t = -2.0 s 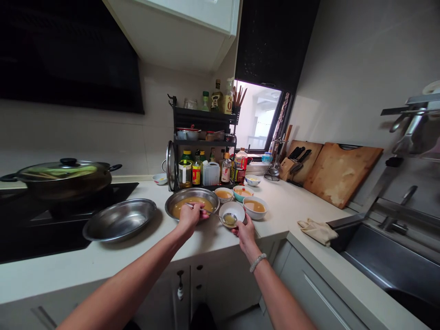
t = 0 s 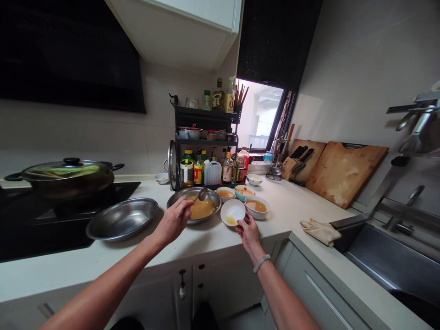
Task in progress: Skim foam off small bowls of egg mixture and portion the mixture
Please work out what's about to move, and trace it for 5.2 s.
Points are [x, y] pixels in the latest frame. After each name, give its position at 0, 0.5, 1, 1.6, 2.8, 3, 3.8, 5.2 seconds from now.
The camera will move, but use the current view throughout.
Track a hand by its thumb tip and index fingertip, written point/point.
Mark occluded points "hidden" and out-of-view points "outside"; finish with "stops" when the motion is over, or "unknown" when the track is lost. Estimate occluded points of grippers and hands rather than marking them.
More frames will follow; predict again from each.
metal ladle: [195, 201] [222, 211] [219, 210] [214, 205] [241, 192] [243, 193] [241, 200] [246, 198]
white bowl for skimmed foam: [233, 214] [234, 213] [233, 214] [234, 214] [269, 190] [267, 189] [254, 202] [258, 189]
left hand: [189, 209]/[195, 207] [217, 215]/[223, 217] [213, 199]/[217, 201] [198, 197]/[202, 196] [232, 184]/[236, 182] [235, 184]/[239, 183] [240, 189]/[240, 187] [236, 191]/[240, 188]
right hand: [238, 220]/[242, 212] [239, 221]/[244, 211] [239, 220]/[244, 212] [240, 218]/[243, 215] [274, 192]/[280, 188] [270, 194]/[276, 185] [272, 196]/[276, 192] [269, 186]/[264, 184]

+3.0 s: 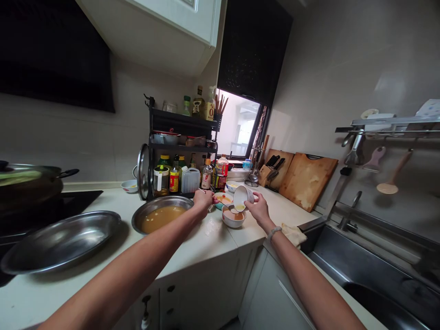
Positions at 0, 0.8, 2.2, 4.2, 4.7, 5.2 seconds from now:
metal ladle: [219, 203] [217, 209] [222, 207] [216, 201] [190, 195] [154, 200]
white bowl for skimmed foam: [243, 197] [231, 210] [235, 198] hidden [234, 231] [193, 247]
left hand: [212, 193]/[215, 191] [217, 198]/[217, 196] [213, 199]/[216, 196] [207, 192]/[210, 190] [179, 187]/[182, 185] [150, 197]/[155, 197]
right hand: [246, 202]/[251, 193] [247, 204]/[251, 200] [244, 194]/[240, 192] unknown

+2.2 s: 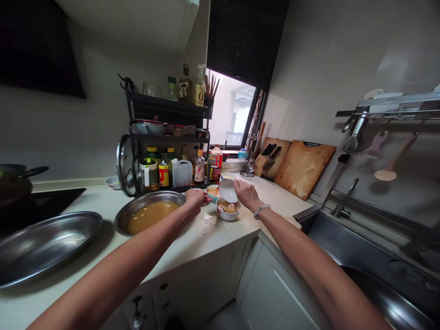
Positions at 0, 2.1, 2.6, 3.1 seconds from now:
metal ladle: [215, 201] [208, 195] [178, 191] [133, 200]
white bowl for skimmed foam: [228, 191] hidden [228, 225] [184, 244]
left hand: [205, 194]/[208, 190] [198, 187]/[201, 184] [164, 182]/[168, 180] [127, 196]/[134, 196]

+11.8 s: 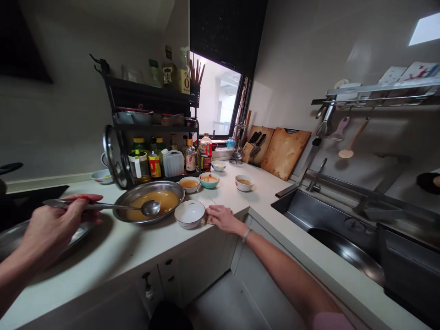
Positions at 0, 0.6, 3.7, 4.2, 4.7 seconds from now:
metal ladle: [113, 206] [110, 210] [104, 213] [97, 217] [91, 215]
white bowl for skimmed foam: [190, 214] [190, 214] [225, 192] stops
beige dishcloth: [210, 218] [211, 220] hidden [325, 280] [164, 248]
left hand: [90, 200]/[103, 201] [86, 204]/[99, 204] [78, 210]/[95, 202] [68, 212]/[85, 207] [59, 208]/[76, 205]
right hand: [214, 218]/[207, 215] [200, 209]/[203, 209] unknown

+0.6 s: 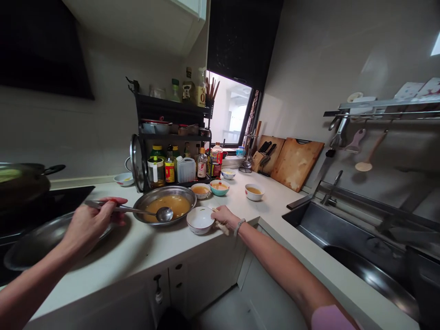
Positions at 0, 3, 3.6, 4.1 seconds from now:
metal ladle: [134, 210] [129, 212] [124, 215] [121, 213]
white bowl for skimmed foam: [201, 220] [235, 200] stops
beige dishcloth: [223, 226] hidden [342, 300] [179, 249]
left hand: [117, 203]/[126, 204] [110, 208]/[122, 202] [103, 208]/[115, 206] [98, 205]/[109, 203]

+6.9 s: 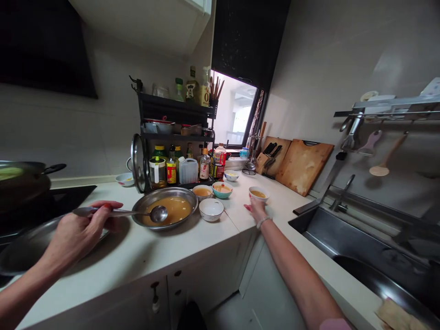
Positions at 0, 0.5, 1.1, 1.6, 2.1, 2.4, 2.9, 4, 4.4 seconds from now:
metal ladle: [129, 213] [126, 216] [132, 214] [139, 209] [143, 209] [142, 200] [203, 187] [211, 189] [177, 188]
white bowl of egg mixture: hidden [257, 195] [247, 200] [235, 205] stops
left hand: [112, 208]/[119, 208] [110, 208]/[117, 210] [114, 206]/[124, 207] [124, 203]/[134, 203] [128, 201]/[137, 200] [123, 196]/[131, 193] [190, 181]/[196, 179] [199, 184]/[204, 181] [158, 182]/[164, 179]

